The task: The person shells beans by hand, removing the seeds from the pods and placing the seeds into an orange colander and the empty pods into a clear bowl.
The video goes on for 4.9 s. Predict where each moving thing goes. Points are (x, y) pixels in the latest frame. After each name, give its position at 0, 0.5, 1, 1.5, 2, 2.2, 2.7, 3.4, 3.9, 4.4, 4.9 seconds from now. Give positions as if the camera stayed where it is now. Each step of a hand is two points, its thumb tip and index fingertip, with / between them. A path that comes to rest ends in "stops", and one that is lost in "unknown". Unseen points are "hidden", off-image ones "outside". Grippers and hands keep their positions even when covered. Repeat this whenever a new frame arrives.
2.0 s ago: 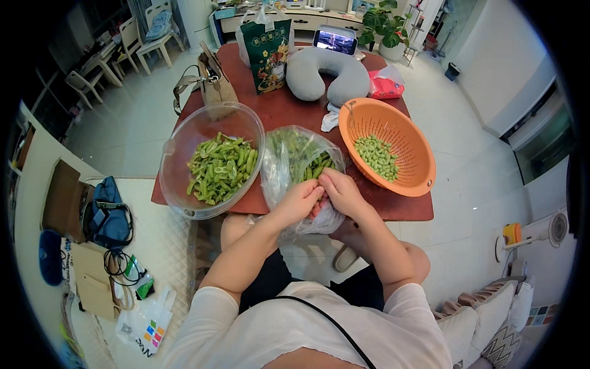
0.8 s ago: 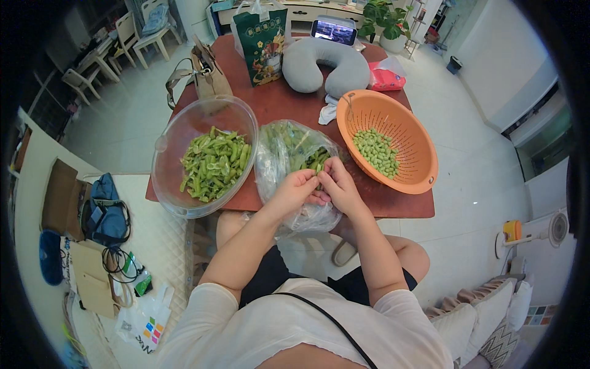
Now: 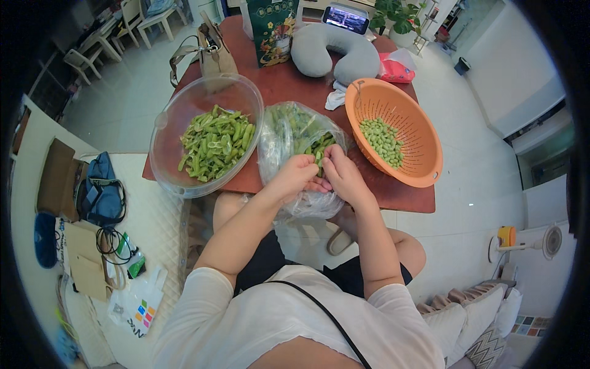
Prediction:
shelled green bean: hidden hidden hidden hidden (332, 158) (360, 148) hidden hidden hidden hidden hidden
right hand: (325, 160)/(327, 157) (329, 161)/(327, 149) (328, 163)/(326, 152) (329, 162)/(333, 156) (336, 160)/(338, 155) (362, 154)/(370, 147) (422, 140)/(431, 132) (266, 331)/(253, 348) (248, 366)/outside (264, 348)/(247, 350) (318, 168)/(320, 160)

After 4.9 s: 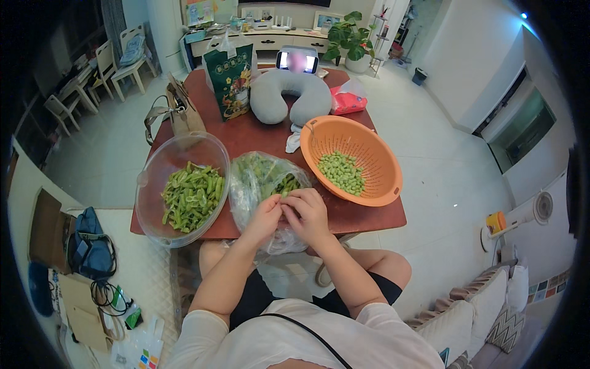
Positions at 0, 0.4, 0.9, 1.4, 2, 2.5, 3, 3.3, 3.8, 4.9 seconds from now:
green bean pod: (281, 199) (286, 202) (288, 206) (289, 206) (291, 209) (292, 205) (291, 201) (290, 202) (286, 205) (292, 203)
left hand: (284, 204)/(292, 201) (285, 202)/(290, 205) (287, 206)/(295, 207) (290, 206)/(295, 212) (288, 207)/(293, 213) (290, 203)/(295, 205) (295, 212)/(296, 201) (293, 212)/(292, 203) (295, 212)/(295, 205) (292, 203)/(292, 198)
right hand: (286, 207)/(286, 200) (290, 204)/(290, 194) (290, 206)/(291, 196) (292, 204)/(292, 196) (294, 201)/(293, 196) (301, 202)/(304, 190) (312, 203)/(312, 193) (363, 181)/(362, 176) (297, 210)/(292, 200) (296, 204)/(298, 196)

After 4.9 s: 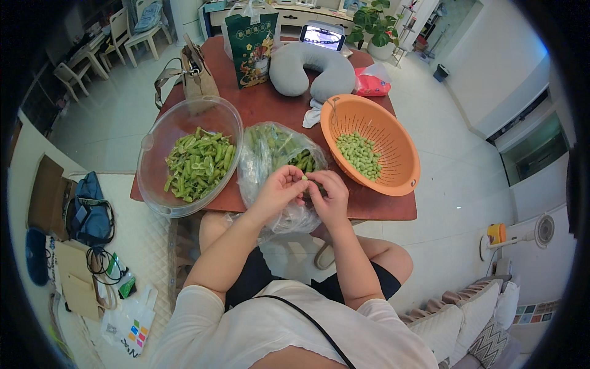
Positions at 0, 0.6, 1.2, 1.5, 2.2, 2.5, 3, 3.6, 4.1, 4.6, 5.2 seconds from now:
shelled green bean: hidden hidden hidden hidden hidden hidden hidden (313, 174) (320, 177) (324, 194) (371, 171)
left hand: (304, 181)/(304, 175) (302, 181)/(304, 173) (305, 183)/(308, 186) (305, 185)/(307, 185) (304, 184)/(305, 188) (306, 186)/(307, 188) (304, 183)/(305, 187) (303, 182)/(306, 187) (302, 180)/(306, 182) stops
right hand: (309, 182)/(312, 174) (312, 182)/(310, 174) (312, 181)/(310, 173) (309, 182)/(308, 174) (306, 184)/(307, 177) (308, 182)/(308, 178) (309, 181)/(308, 174) (314, 178)/(315, 171) (319, 182)/(322, 172) (324, 199)/(327, 188) (369, 173)/(373, 165)

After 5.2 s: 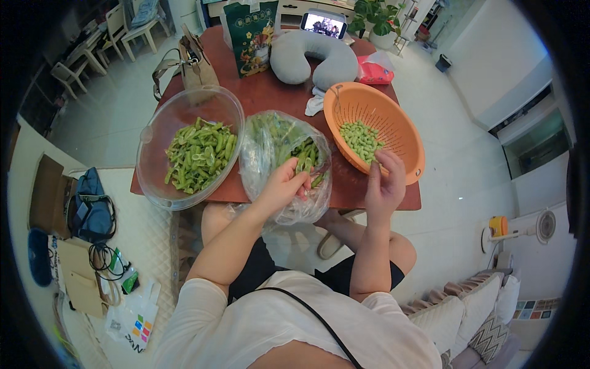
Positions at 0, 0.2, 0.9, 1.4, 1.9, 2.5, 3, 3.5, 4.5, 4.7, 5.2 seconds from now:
green bean pod: (304, 165) (305, 165) (303, 162) (263, 157) hidden hidden hidden hidden hidden hidden hidden
left hand: (307, 173)/(311, 171) (307, 173)/(311, 167) (304, 169)/(308, 159) (261, 167)/(263, 150) (251, 153)/(252, 129) (307, 177)/(310, 166) (304, 179)/(308, 170) (315, 183)/(313, 180) (304, 181)/(309, 172) (305, 182)/(311, 172) (308, 177)/(311, 165)
right hand: (374, 163)/(378, 155) (346, 170)/(346, 162) (313, 160)/(316, 145) (314, 166)/(319, 162) (315, 168)/(321, 165) (314, 173)/(320, 170) (313, 174)/(318, 175) (320, 175)/(322, 179) (314, 180)/(314, 185) (319, 172)/(315, 187) (318, 170)/(317, 180)

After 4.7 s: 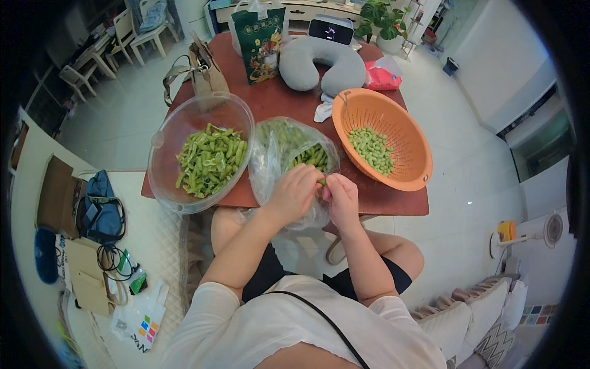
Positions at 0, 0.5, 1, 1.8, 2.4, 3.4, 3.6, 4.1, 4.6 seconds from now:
green bean pod: (322, 182) (320, 177) (308, 166) (312, 175) (316, 180) (314, 182) (315, 172) stops
left hand: (315, 187)/(320, 177) (317, 182)/(320, 170) (304, 163)/(311, 160) (318, 177)/(321, 177) (320, 189)/(321, 196) (314, 177)/(316, 188) stops
right hand: (328, 178)/(324, 193) (327, 175)/(326, 185) (341, 165)/(337, 171) (276, 152)/(289, 145) (316, 177)/(322, 183) (317, 172)/(320, 180) (316, 173)/(321, 177) (315, 172)/(320, 171) (319, 173)/(318, 165)

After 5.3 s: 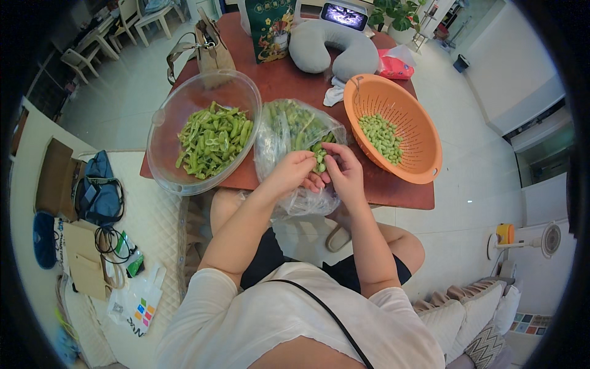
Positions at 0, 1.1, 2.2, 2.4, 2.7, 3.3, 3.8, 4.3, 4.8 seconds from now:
green bean pod: (320, 161) (320, 158) (330, 170) (334, 175) (341, 191) (339, 205) (338, 205) (337, 206) (337, 199)
shelled green bean: hidden (329, 154) (382, 146) (395, 138) hidden hidden hidden hidden hidden
left hand: (316, 159)/(324, 165) (317, 158)/(326, 167) (324, 174)/(330, 179) (327, 179)/(332, 179) (331, 191)/(337, 186) (327, 206)/(336, 209) (326, 206)/(333, 211) (327, 206)/(331, 211) (330, 199)/(335, 201)
right hand: (326, 159)/(324, 148) (331, 158)/(334, 153) (383, 151)/(390, 144) (396, 144)/(400, 138) (368, 148)/(368, 138) (302, 161)/(302, 150) (306, 163)/(308, 156) (304, 164)/(303, 153) (319, 168)/(315, 157)

